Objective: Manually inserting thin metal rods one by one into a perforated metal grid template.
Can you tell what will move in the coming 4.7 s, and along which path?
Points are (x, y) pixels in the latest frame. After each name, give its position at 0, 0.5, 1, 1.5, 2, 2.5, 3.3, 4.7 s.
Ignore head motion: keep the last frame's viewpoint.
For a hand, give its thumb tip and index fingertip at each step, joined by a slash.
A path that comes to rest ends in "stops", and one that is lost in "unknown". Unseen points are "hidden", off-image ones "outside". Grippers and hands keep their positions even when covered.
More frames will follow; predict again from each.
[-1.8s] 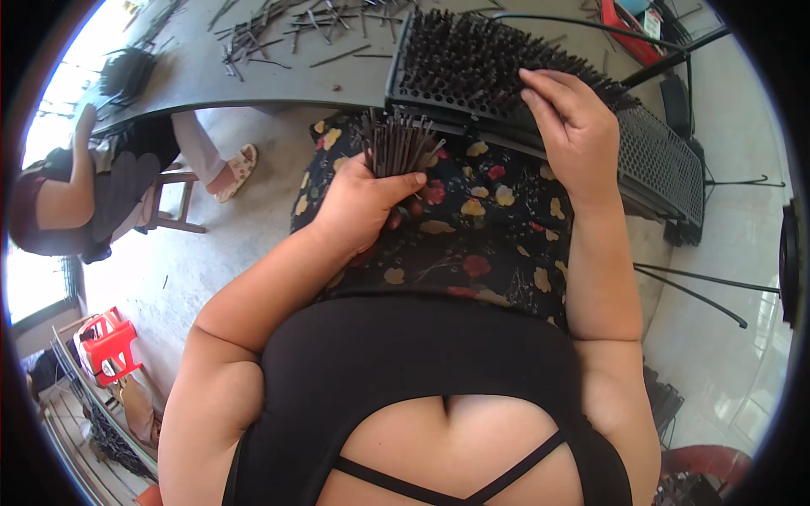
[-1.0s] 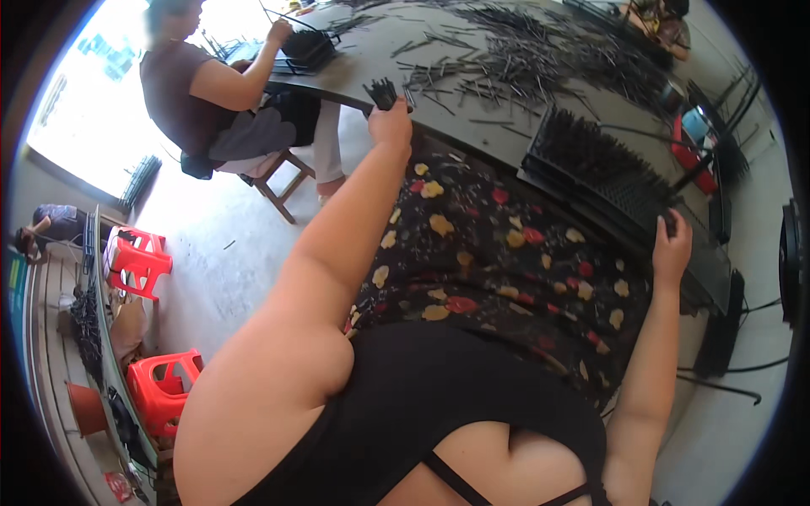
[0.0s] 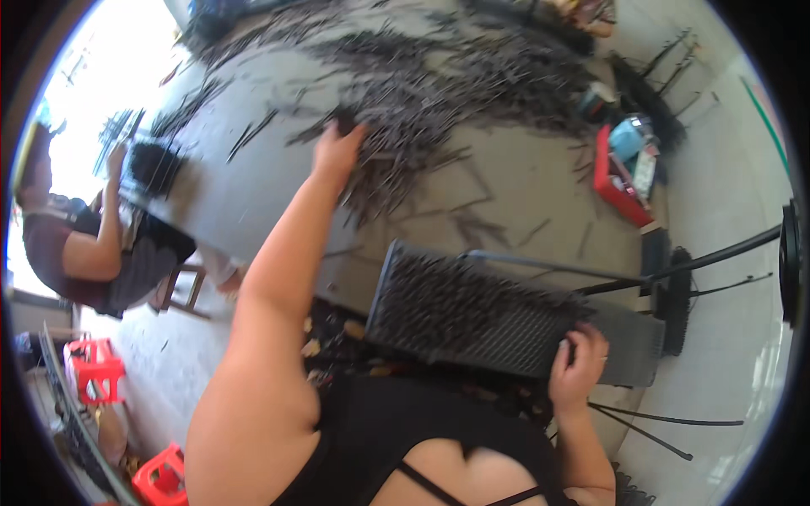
bundle of thin dark metal rods: (344, 121) (357, 206) (318, 160) (335, 264) (377, 220) (414, 162) (295, 243) (240, 294)
perforated metal grid rack with hook: (509, 319) (513, 326) (518, 319) (521, 302) (528, 287) (516, 299) (510, 308) (490, 309)
heap of loose metal rods: (390, 145) (391, 146) (407, 117) stops
left hand: (365, 132)/(353, 130) (366, 221)/(357, 204) (345, 167)/(344, 171) (360, 271)/(359, 276) (400, 207)/(395, 212) (424, 177)/(421, 180) (318, 245)/(315, 247) (266, 291)/(273, 280)
right hand: (568, 344)/(574, 336) (560, 349)/(565, 340) (579, 354)/(587, 347) (660, 323)/(659, 329) (662, 332)/(661, 340) (661, 341)/(659, 348) (645, 339)/(649, 339) (677, 374)/(672, 349)

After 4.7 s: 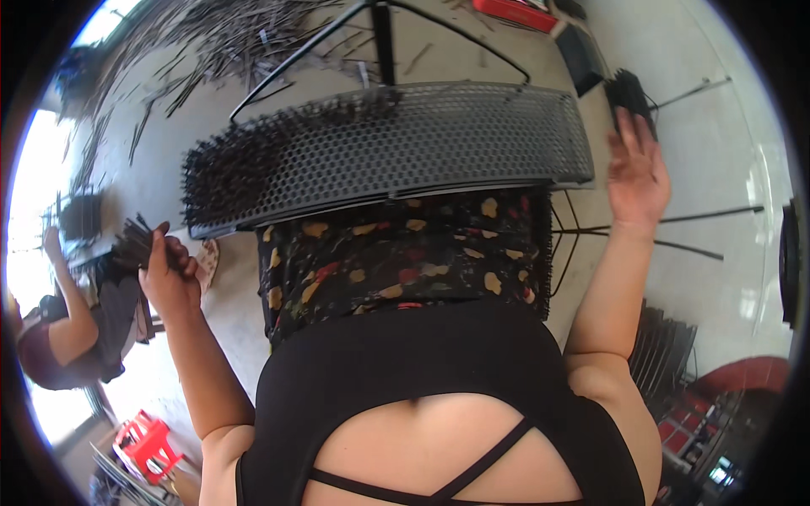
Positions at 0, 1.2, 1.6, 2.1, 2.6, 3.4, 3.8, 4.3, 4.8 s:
bundle of thin dark metal rods: (142, 247) (148, 229) (158, 218) (189, 205) (220, 253) (250, 211) (224, 224) hidden hidden
perforated metal grid rack with hook: (386, 152) (396, 147) (394, 146) (421, 148) (413, 136) stops
left hand: (158, 232)/(166, 222) (157, 220)/(164, 217) (166, 215)/(170, 219) (200, 202)/(209, 201) (240, 258)/(235, 260) (257, 218)/(247, 218) (236, 230)/(232, 237) (280, 217)/(280, 212) (306, 213)/(298, 190)
right hand: (655, 144)/(632, 117) (599, 160)/(593, 156) (582, 147)/(572, 154) (622, 164)/(616, 168) (556, 224)/(556, 221) (527, 193)/(529, 192) (531, 193)/(535, 182) (514, 203)/(511, 189) (480, 188)/(483, 171)

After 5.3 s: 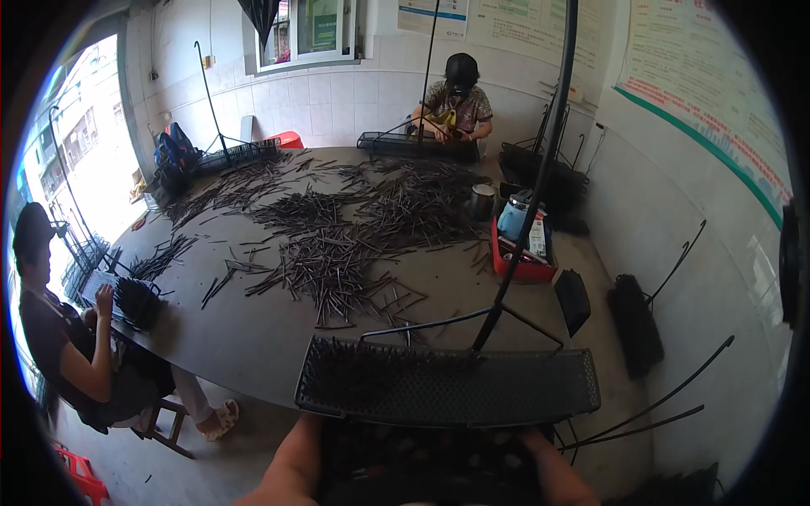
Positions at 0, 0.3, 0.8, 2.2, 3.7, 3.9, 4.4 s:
bundle of thin dark metal rods: hidden hidden hidden (408, 460) (391, 422) stops
a few thin metal rods: hidden hidden hidden hidden (434, 359) (427, 368) (411, 351)
right hand: (510, 428)/(510, 415) (504, 435)/(503, 416) (488, 398)/(492, 385) (406, 454)/(403, 440) (445, 356)/(446, 353) (437, 366)/(437, 362) (418, 354)/(410, 342)

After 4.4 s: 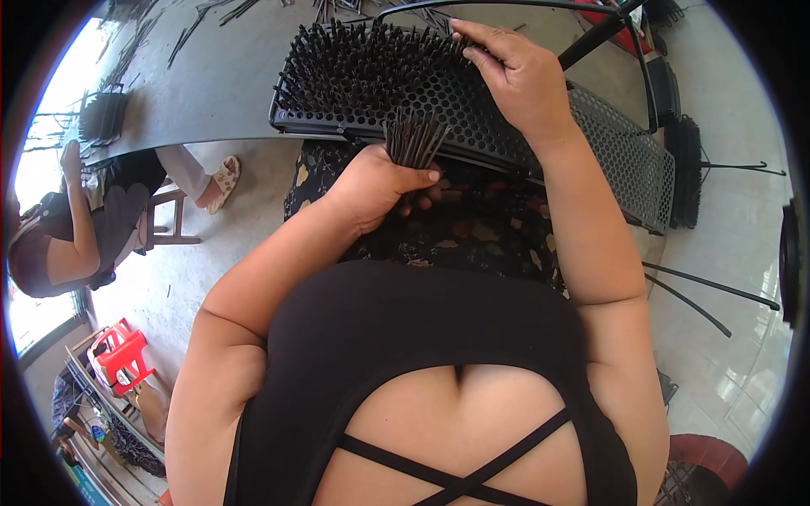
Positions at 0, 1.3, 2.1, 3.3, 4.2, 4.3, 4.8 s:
a few thin metal rods: (461, 40) (471, 65) hidden hidden hidden hidden hidden
a few thin metal rods: hidden hidden (448, 137) (511, 69) (505, 62) (502, 50) (490, 60)
left hand: (435, 176)/(435, 172) (431, 165)/(436, 162) (444, 169)/(447, 157) (434, 162)/(443, 165) (429, 160)/(443, 162) (429, 162)/(441, 162) (428, 164)/(435, 162)
right hand: (471, 48)/(461, 27) (471, 87)/(469, 55) (454, 139)/(458, 118) (523, 72)/(530, 63) (516, 65)/(516, 50) (506, 58)/(507, 39) (505, 62)/(501, 47)

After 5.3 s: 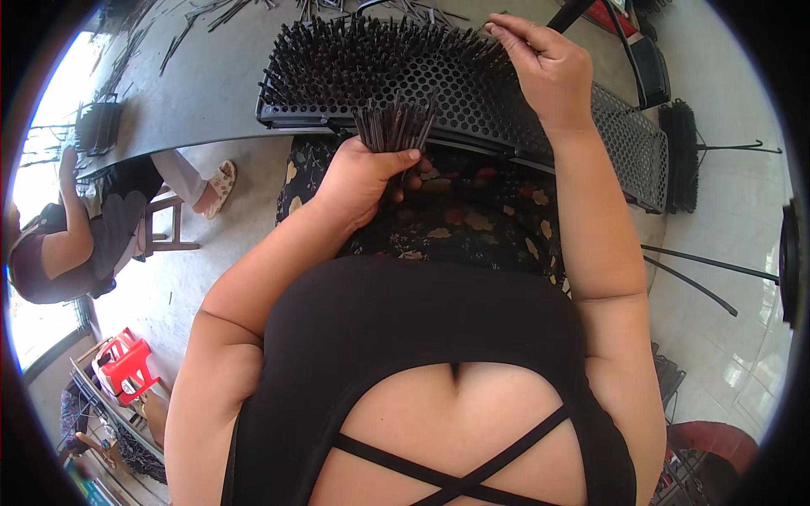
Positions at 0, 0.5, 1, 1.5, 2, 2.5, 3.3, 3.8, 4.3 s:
bundle of thin dark metal rods: (394, 134) (402, 137) (399, 133) (402, 133) (414, 130) (400, 135) (401, 131) (399, 134) (385, 133)
a few thin metal rods: hidden (445, 117) (531, 51) (501, 44) hidden hidden hidden hidden hidden
a few thin metal rods: hidden hidden hidden hidden (446, 116) (550, 67) (535, 59) hidden hidden
a few thin metal rods: hidden hidden hidden hidden hidden hidden hidden (446, 129) (476, 57)
left hand: (415, 153)/(420, 151) (431, 155)/(436, 149) (425, 153)/(427, 152) (426, 156)/(427, 154) (443, 153)/(447, 146) (429, 154)/(433, 151) (421, 146)/(430, 149) (428, 150)/(436, 145) (411, 151)/(420, 145)
right hand: (498, 34)/(493, 19) (454, 116)/(453, 83) (542, 52)/(548, 32) (509, 46)/(508, 30) (456, 115)/(453, 91) (575, 69)/(585, 65) (545, 60)/(546, 49) (490, 105)/(496, 69) (492, 42)/(496, 31)

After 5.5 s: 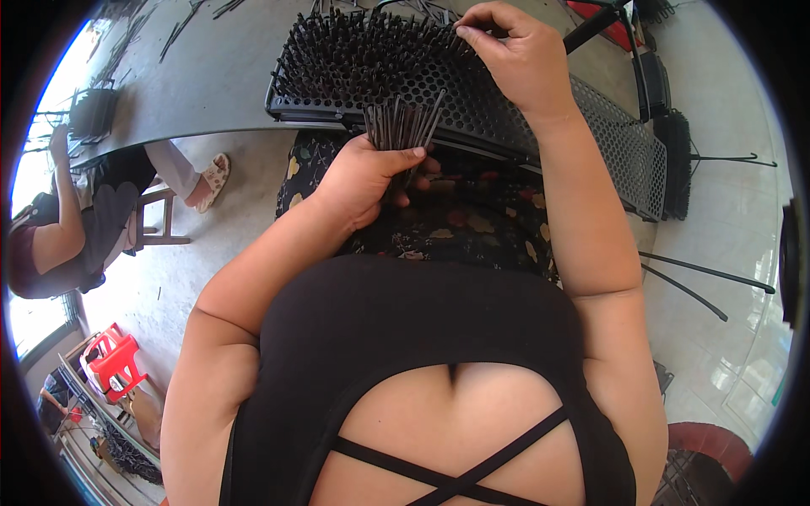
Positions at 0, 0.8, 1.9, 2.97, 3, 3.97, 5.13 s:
left hand: (421, 150)/(424, 148) (422, 149)/(426, 148) (425, 150)/(443, 150) (423, 149)/(429, 149) stops
right hand: (466, 25)/(470, 17) (473, 40)/(472, 28) (495, 45)/(502, 24) (489, 44)/(490, 30) (488, 46)/(489, 32) (562, 67)/(569, 60) (541, 71)/(549, 67)

